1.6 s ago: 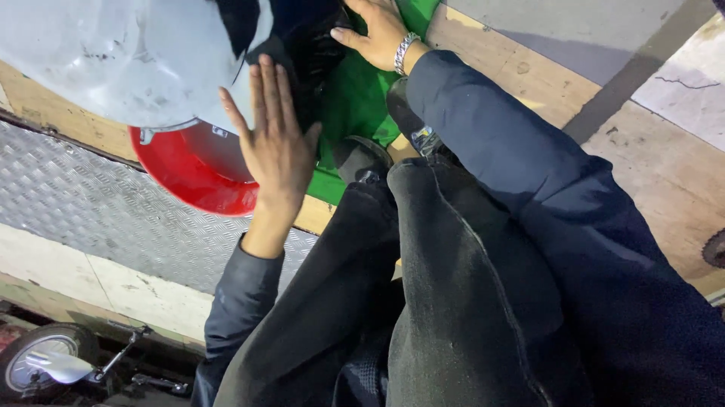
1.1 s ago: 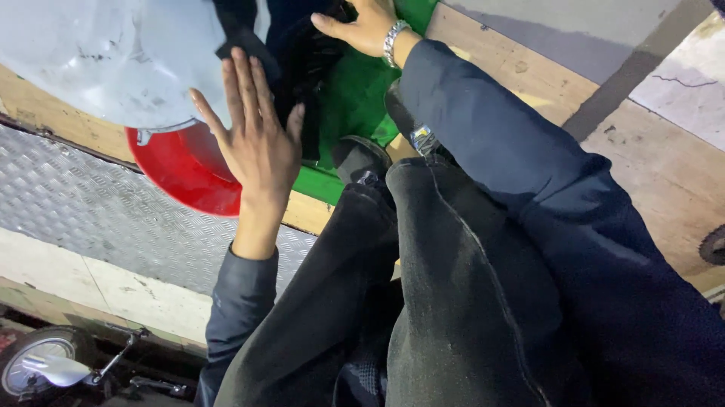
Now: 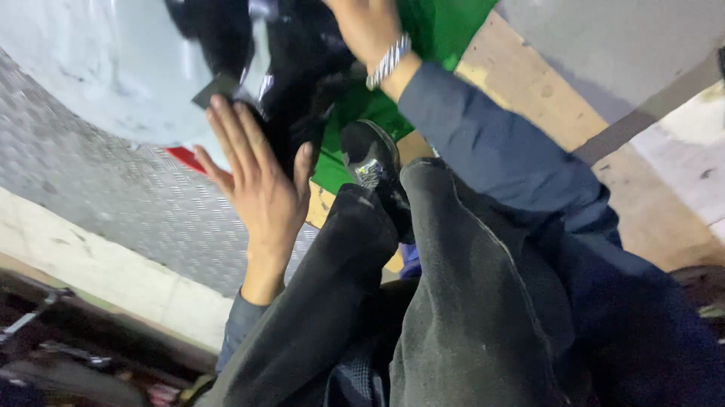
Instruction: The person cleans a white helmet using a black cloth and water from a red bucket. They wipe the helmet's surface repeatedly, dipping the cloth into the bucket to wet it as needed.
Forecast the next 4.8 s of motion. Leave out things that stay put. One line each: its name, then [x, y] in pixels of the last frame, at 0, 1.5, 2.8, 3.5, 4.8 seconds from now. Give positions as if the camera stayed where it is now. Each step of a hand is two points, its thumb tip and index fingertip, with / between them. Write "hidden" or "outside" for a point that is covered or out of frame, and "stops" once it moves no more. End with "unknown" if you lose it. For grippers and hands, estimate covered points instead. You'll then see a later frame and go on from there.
white and black plastic shell (helmet-like fairing): [181, 51] [99, 108] [114, 105] [156, 69] [74, 145]
small black cloth or sanding sheet: [220, 97] [259, 176] hidden hidden [236, 167]
red bucket: [190, 156] [190, 156] [162, 78] outside outside
left hand: [311, 142]/[240, 108] [316, 186]/[269, 170] [180, 178]/[211, 149] [196, 143]/[229, 122] [257, 187]/[240, 178]
right hand: outside [321, 63]/[344, 59] [289, 85]/[290, 57] [342, 24]/outside [353, 6]/outside

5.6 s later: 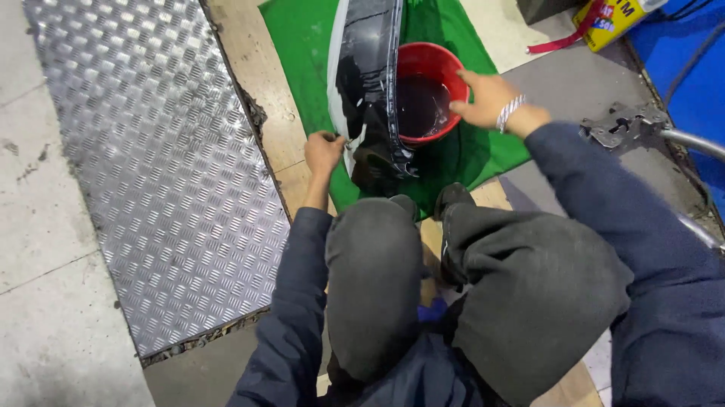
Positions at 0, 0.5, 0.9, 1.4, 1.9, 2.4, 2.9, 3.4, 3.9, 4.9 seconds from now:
white and black plastic shell (helmet-like fairing): [368, 74] [368, 74] [368, 74] [368, 74] [368, 74] [399, 61] [403, 58] [393, 70] stops
small black cloth or sanding sheet: [331, 138] [374, 43] [400, 78] [418, 103] [330, 33] [398, 106] [393, 99] [368, 101] [387, 116] [375, 102]
left hand: [343, 138]/[335, 139] [361, 45]/[365, 36] [419, 98]/[414, 102] [409, 95]/[410, 94] [336, 44]/[335, 26] [420, 124]/[399, 106] [425, 109]/[394, 97] [401, 98]/[370, 106] [422, 108]/[386, 117] [414, 97]/[380, 106]
right hand: [458, 105]/[461, 69] [455, 77]/[461, 58] [440, 146]/[429, 123] [435, 143]/[423, 115] [446, 119]/[435, 89] [424, 52]/[427, 9] [412, 56]/[433, 10] [408, 56]/[426, 24] [407, 64]/[430, 12] [414, 57]/[442, 3]

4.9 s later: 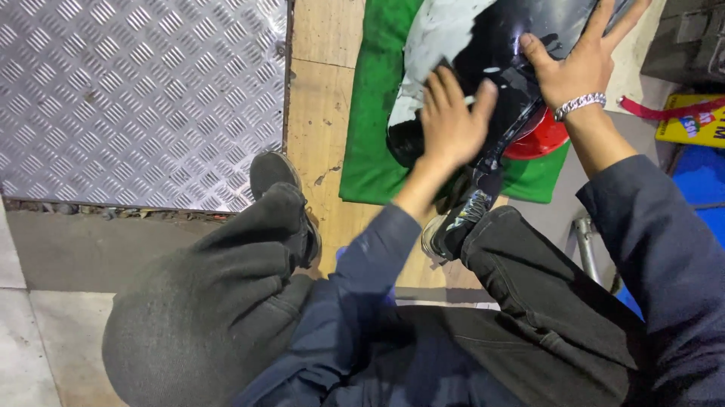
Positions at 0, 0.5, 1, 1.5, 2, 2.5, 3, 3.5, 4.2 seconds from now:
white and black plastic shell (helmet-like fairing): [498, 40] [505, 30] [520, 6] outside outside outside outside outside [536, 5]
small black cloth or sanding sheet: [442, 70] [472, 81] [463, 36] [481, 31] [491, 66] [496, 30] [501, 5] [501, 38] [472, 27]
left hand: [493, 98]/[443, 76] [525, 113]/[476, 73] [510, 78]/[468, 43] [530, 80]/[492, 33] [537, 105]/[503, 57] [536, 84]/[506, 33] [534, 57]/[507, 11] [536, 89]/[505, 42] [512, 72]/[476, 32]
right hand: [520, 32]/outside [518, 35]/outside [518, 37]/outside [532, 31]/outside [528, 42]/outside [533, 28]/outside [539, 25]/outside [538, 19]/outside [531, 25]/outside

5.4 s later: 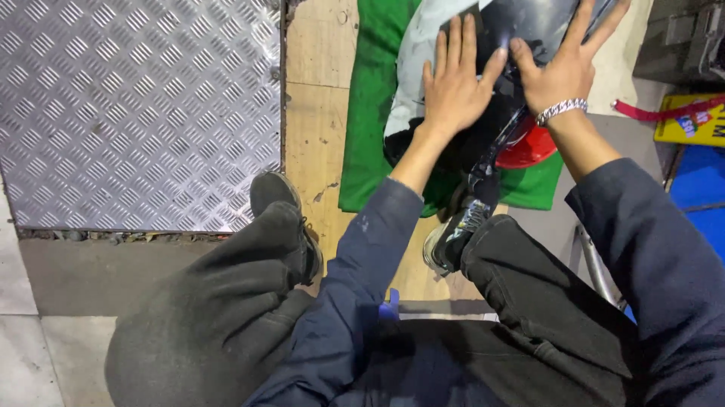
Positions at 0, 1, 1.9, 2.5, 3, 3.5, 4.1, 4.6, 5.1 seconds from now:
white and black plastic shell (helmet-like fairing): [498, 28] [501, 25] [509, 26] [506, 20] [507, 20] [508, 18] outside [519, 5] [517, 7]
small black cloth or sanding sheet: [462, 20] [471, 78] [471, 73] [466, 29] [464, 39] [455, 81] [456, 36] [468, 34] [467, 49]
left hand: [504, 66]/[468, 25] [507, 123]/[480, 75] [507, 116]/[480, 68] [504, 78]/[475, 33] [505, 90]/[473, 44] [497, 120]/[463, 76] [500, 84]/[466, 42] [508, 83]/[482, 39] [502, 89]/[480, 48]
right hand: [512, 38]/outside [505, 50]/[583, 1] [510, 43]/outside [507, 49]/outside [511, 47]/outside [507, 50]/outside [511, 52]/outside [512, 58]/[583, 3] [509, 60]/[579, 4]

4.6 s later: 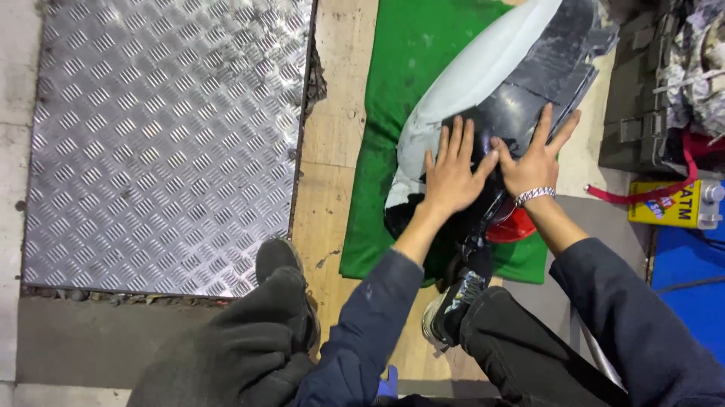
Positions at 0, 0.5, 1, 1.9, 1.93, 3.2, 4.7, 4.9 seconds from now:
white and black plastic shell (helmet-like fairing): [498, 102] [497, 104] [488, 109] [491, 106] [490, 106] [479, 118] [475, 133] [473, 131]
small black cloth or sanding sheet: [459, 122] [459, 133] [447, 159] [419, 172] [421, 173] [435, 175] [466, 196] [467, 192]
left hand: [495, 161]/[470, 126] [490, 166]/[469, 132] [467, 186]/[451, 160] [446, 197]/[429, 173] [447, 198]/[429, 173] [461, 206]/[442, 179] [481, 232]/[472, 201] [490, 229]/[480, 194]
right hand: [495, 140]/[549, 102] [493, 141]/[546, 103] [492, 143]/[541, 106] [495, 142]/[543, 106] [495, 143]/[543, 106] [498, 126]/[553, 101] [510, 120]/[560, 104] [512, 118]/[556, 105]

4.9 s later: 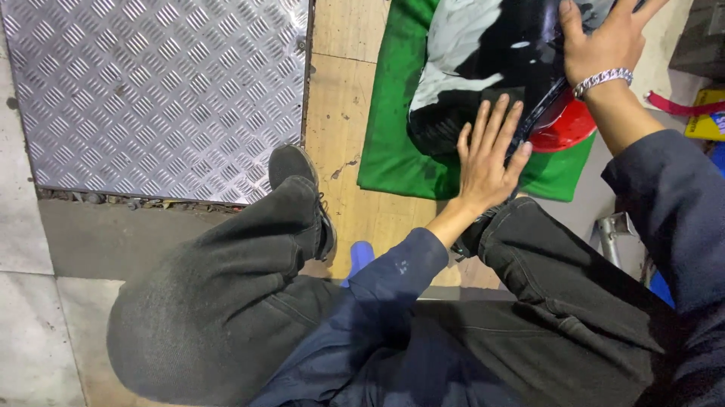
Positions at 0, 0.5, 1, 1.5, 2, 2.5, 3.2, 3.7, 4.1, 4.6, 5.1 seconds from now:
white and black plastic shell (helmet-like fairing): [515, 23] [522, 3] outside [517, 16] [520, 19] [516, 17] [508, 23] [508, 26] [510, 25] stops
small black cloth or sanding sheet: [502, 102] [475, 79] [502, 75] [503, 75] [455, 81] [440, 74] [512, 74] [487, 68] [504, 64] [480, 71] [499, 62]
left hand: [527, 146]/[518, 104] [500, 110]/[481, 78] [513, 113]/[508, 73] [501, 117]/[508, 80] [467, 108]/[465, 79] [460, 98]/[450, 72] [508, 115]/[515, 80] [489, 102]/[489, 70] [501, 105]/[501, 70] [485, 102]/[486, 71] [498, 105]/[506, 74]
right hand: [569, 2]/outside [522, 104]/[604, 46] [517, 118]/[542, 111] [510, 122]/[535, 111] [509, 122]/[535, 111] [514, 118]/[541, 106] [519, 118]/[541, 96] [519, 110]/[547, 96] [517, 110]/[550, 99] [517, 113]/[551, 103] [516, 116]/[545, 100]

